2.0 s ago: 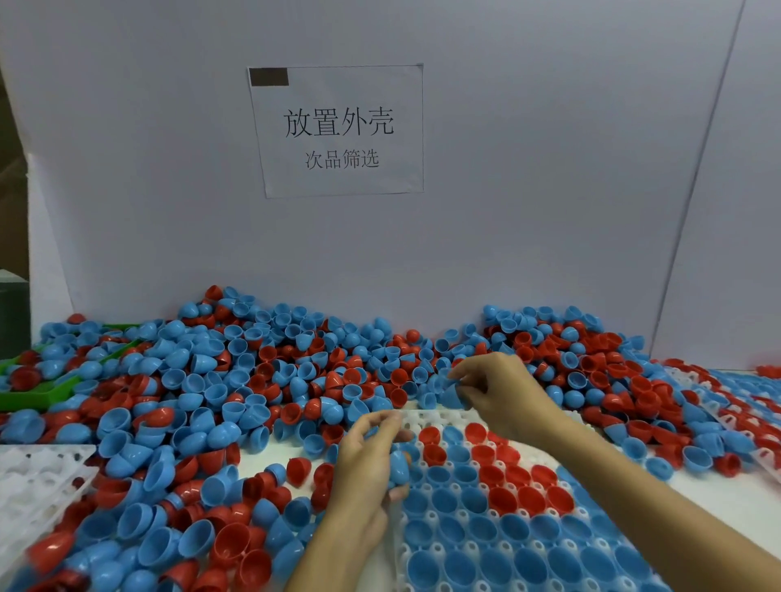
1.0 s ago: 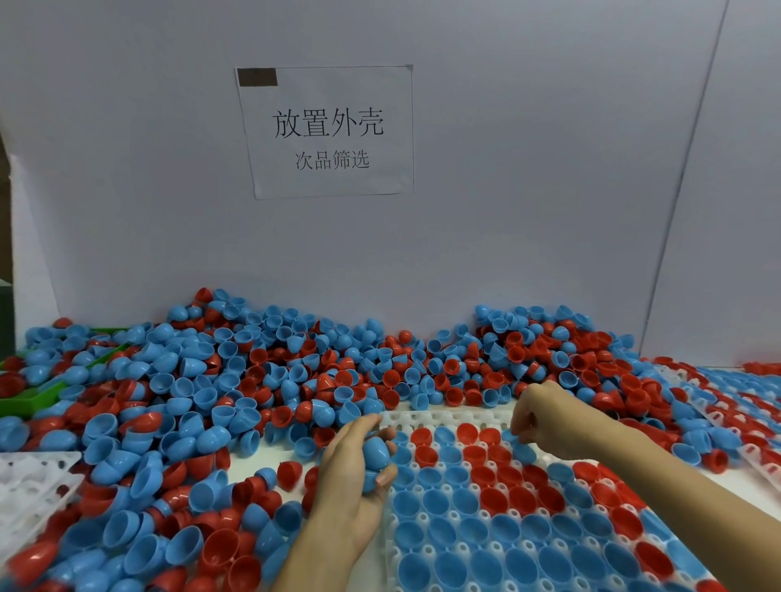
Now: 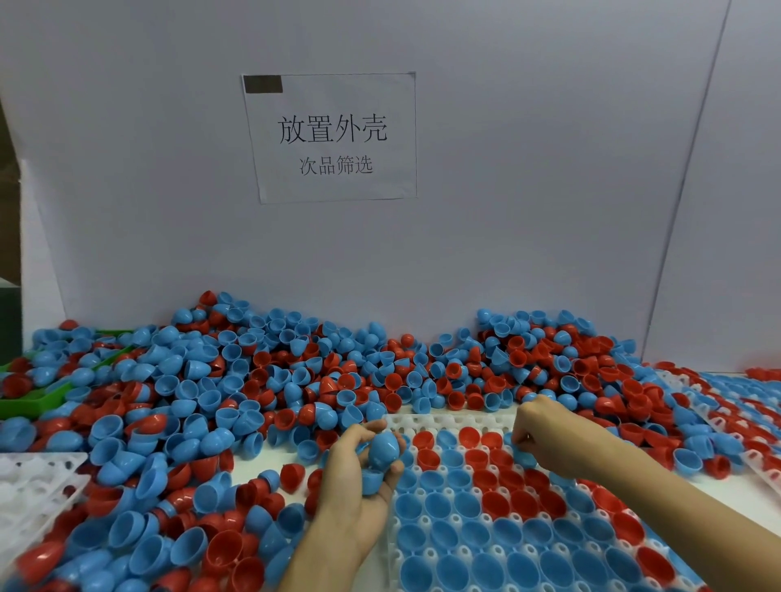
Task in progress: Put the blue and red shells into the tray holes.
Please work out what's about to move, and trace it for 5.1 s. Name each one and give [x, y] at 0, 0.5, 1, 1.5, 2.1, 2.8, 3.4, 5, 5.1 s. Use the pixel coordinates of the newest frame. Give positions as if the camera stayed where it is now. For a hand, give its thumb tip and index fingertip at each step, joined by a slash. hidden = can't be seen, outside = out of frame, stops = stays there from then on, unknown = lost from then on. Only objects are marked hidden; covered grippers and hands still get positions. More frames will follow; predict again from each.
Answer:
handful of blue shells: [376, 465] [385, 464] [368, 474] [388, 447] [379, 458] [374, 445] [373, 453] hidden hidden
blue shell: [384, 447] [397, 441] [406, 411] [403, 414] [471, 302] hidden hidden hidden hidden
blue shell: hidden hidden hidden hidden [381, 465] [371, 427] [589, 177] hidden hidden
left hand: [383, 433]/[390, 427] [398, 417]/[398, 422] [357, 428]/[381, 436] [377, 419]/[397, 419] [377, 422]/[384, 431] [367, 412]/[386, 430] [364, 420]/[391, 436] unknown
right hand: [532, 438]/[534, 452] [424, 432]/[415, 408] [401, 415]/[405, 409] [397, 428]/[396, 407] [462, 308]/[482, 270] [359, 400]/[346, 409] [568, 177]/[577, 185] unknown

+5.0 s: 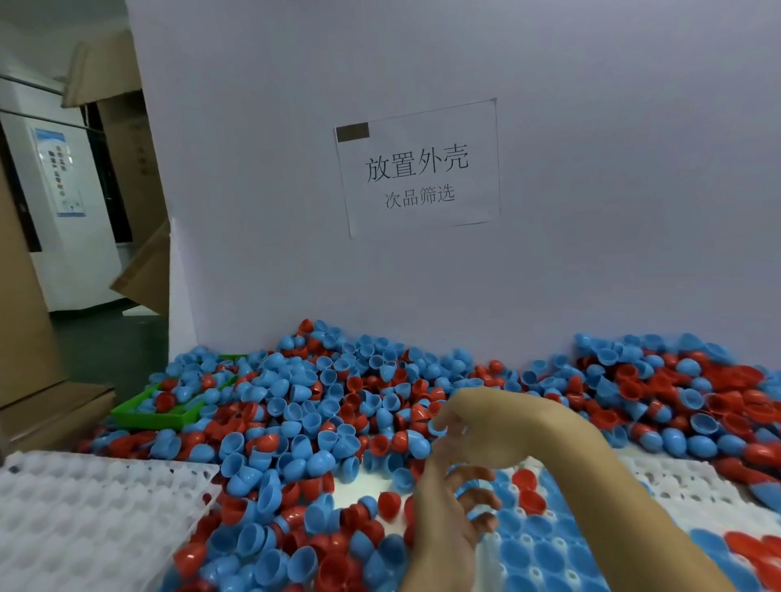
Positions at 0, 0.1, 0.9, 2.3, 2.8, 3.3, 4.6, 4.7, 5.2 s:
handful of blue and red shells: hidden hidden hidden [415, 449] [471, 475] [490, 481] [477, 392] [477, 391] [467, 400]
pair of red shells: hidden hidden hidden hidden [508, 468] [525, 490] [621, 388] [644, 393] [636, 429]
blue shell: hidden hidden hidden hidden [456, 477] [495, 499] [474, 390] [463, 385] [443, 376]

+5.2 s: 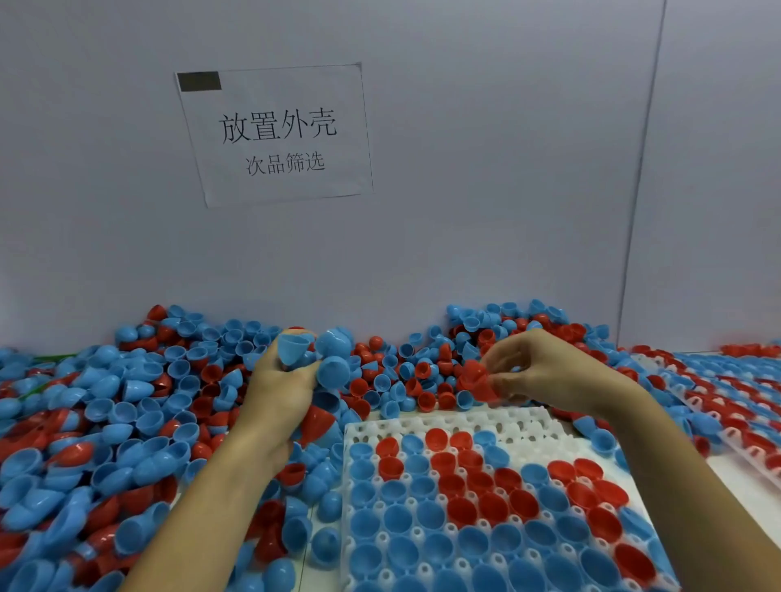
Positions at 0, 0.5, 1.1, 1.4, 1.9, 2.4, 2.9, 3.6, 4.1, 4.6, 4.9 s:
handful of blue and red shells: [320, 372] [324, 419] [320, 452] [316, 460] [332, 460] [323, 457] [324, 458] [306, 454] stops
pair of red shells: [476, 381] [518, 433] [515, 447] stops
blue shell: [293, 349] [299, 395] [291, 429] [288, 436] [307, 442] [321, 455] [331, 432] [504, 330] [550, 440] [546, 446] [546, 450]
left hand: [331, 361]/[331, 343] [341, 410]/[342, 388] [328, 447]/[337, 422] [326, 459]/[334, 435] [337, 455]/[341, 429] [336, 452]/[346, 423] [330, 445]/[329, 419] [304, 444]/[301, 415] stops
right hand: [481, 383]/[473, 379] [526, 426]/[507, 421] [515, 435]/[503, 433] [517, 433]/[500, 425] [337, 404]/[339, 416] [330, 435]/[312, 421] [346, 414]/[326, 405] [509, 328]/[502, 317] [542, 429]/[529, 422] [546, 436]/[525, 430] [537, 435]/[528, 433]

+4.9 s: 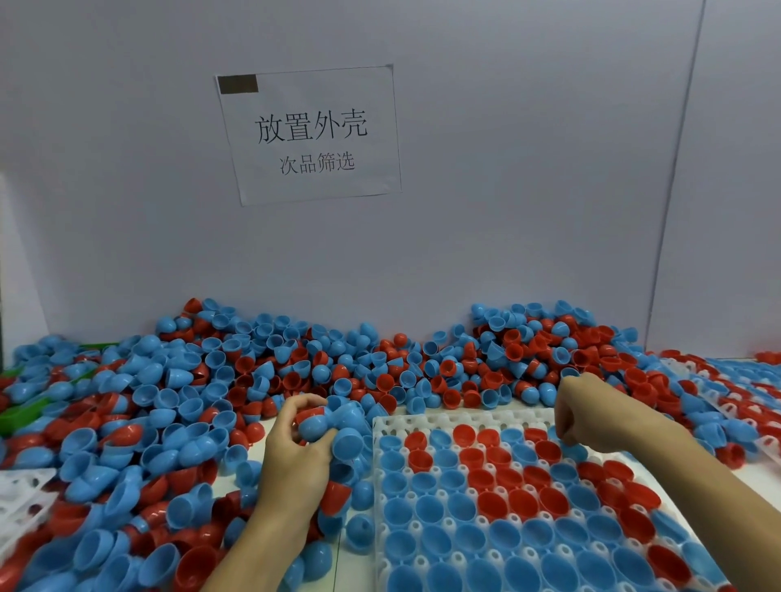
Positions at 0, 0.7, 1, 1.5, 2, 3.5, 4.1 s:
handful of blue and red shells: [337, 442] [316, 436] [313, 436] [312, 439] [308, 453] [308, 443] [309, 443]
pair of blue shells: hidden [319, 417] [314, 413] [316, 414] [311, 404] [524, 370] [592, 443]
left hand: [341, 433]/[334, 404] [315, 422]/[305, 401] [320, 419]/[308, 395] [324, 418]/[317, 406] [321, 430]/[314, 430] [312, 423]/[305, 414] [311, 421]/[302, 405]
right hand: [565, 436]/[555, 433] [380, 373]/[375, 375] [324, 432]/[307, 419] [318, 428]/[314, 396] [310, 414]/[308, 379] [526, 366]/[519, 369] [590, 438]/[578, 436]

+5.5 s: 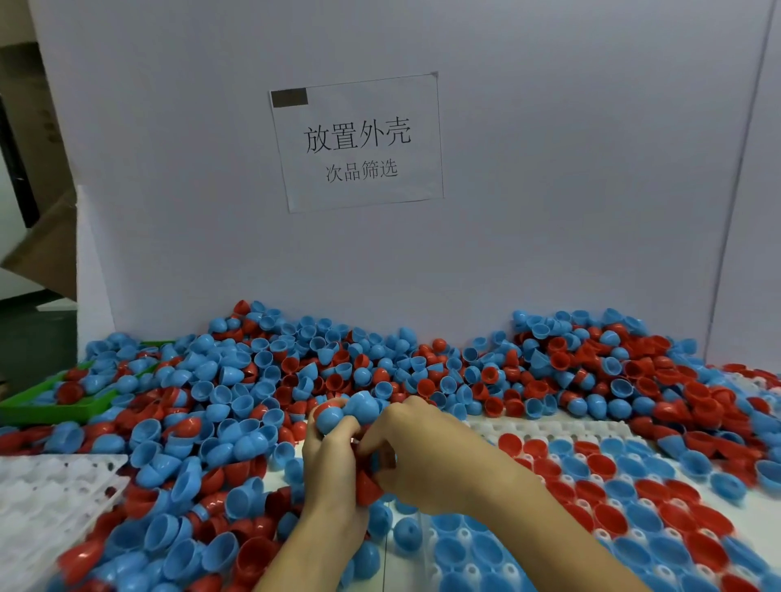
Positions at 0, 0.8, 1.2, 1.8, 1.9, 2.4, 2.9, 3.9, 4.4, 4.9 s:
handful of blue and red shells: [356, 439] [353, 440] [348, 441] [353, 440] [352, 440] [355, 440] [365, 439] [404, 406] [398, 444] [390, 447]
pair of red shells: [367, 474] [449, 347] [489, 355] [430, 426] stops
left hand: [362, 428]/[358, 413] [357, 425]/[356, 430] [351, 424]/[349, 429] [347, 419]/[348, 411] [347, 419]/[348, 412] [353, 423]/[358, 421] [359, 420]/[360, 408] [406, 387]/[417, 392] [397, 418]/[416, 420] [391, 420]/[406, 420]
right hand: [376, 460]/[353, 464] [446, 361]/[432, 347] [497, 368]/[480, 360] [443, 418]/[443, 426] [439, 419]/[443, 426] [442, 414]/[438, 417] [403, 397]/[395, 404] [500, 355]/[489, 363] outside outside

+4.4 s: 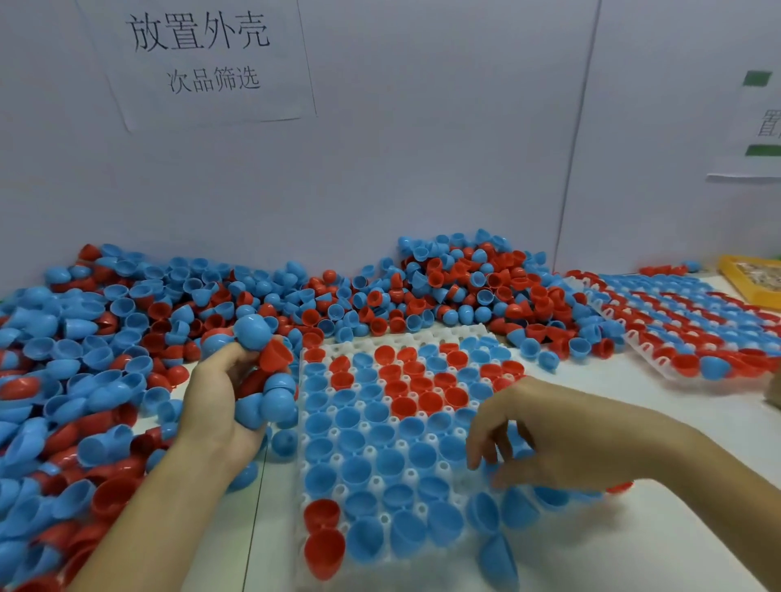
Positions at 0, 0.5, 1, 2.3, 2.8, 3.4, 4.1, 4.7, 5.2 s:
blue shell: [483, 511] [473, 483] [462, 478] [474, 475] [474, 475] [474, 475] hidden hidden hidden
blue shell: [498, 560] [498, 560] [498, 560] [498, 560] [480, 515] [487, 511] hidden hidden hidden
left hand: [262, 343]/[279, 341] [257, 346]/[271, 343] [255, 345]/[269, 338] [257, 346]/[269, 337] [256, 345]/[269, 334] [252, 343]/[263, 335] [254, 344]/[264, 342] stops
right hand: [481, 483]/[466, 470] [457, 466]/[447, 468] [457, 477]/[449, 463] [490, 490]/[479, 476] [461, 505]/[443, 481] [381, 364]/[378, 340] [346, 369]/[341, 345] [313, 361]/[311, 333] [441, 323]/[430, 320]

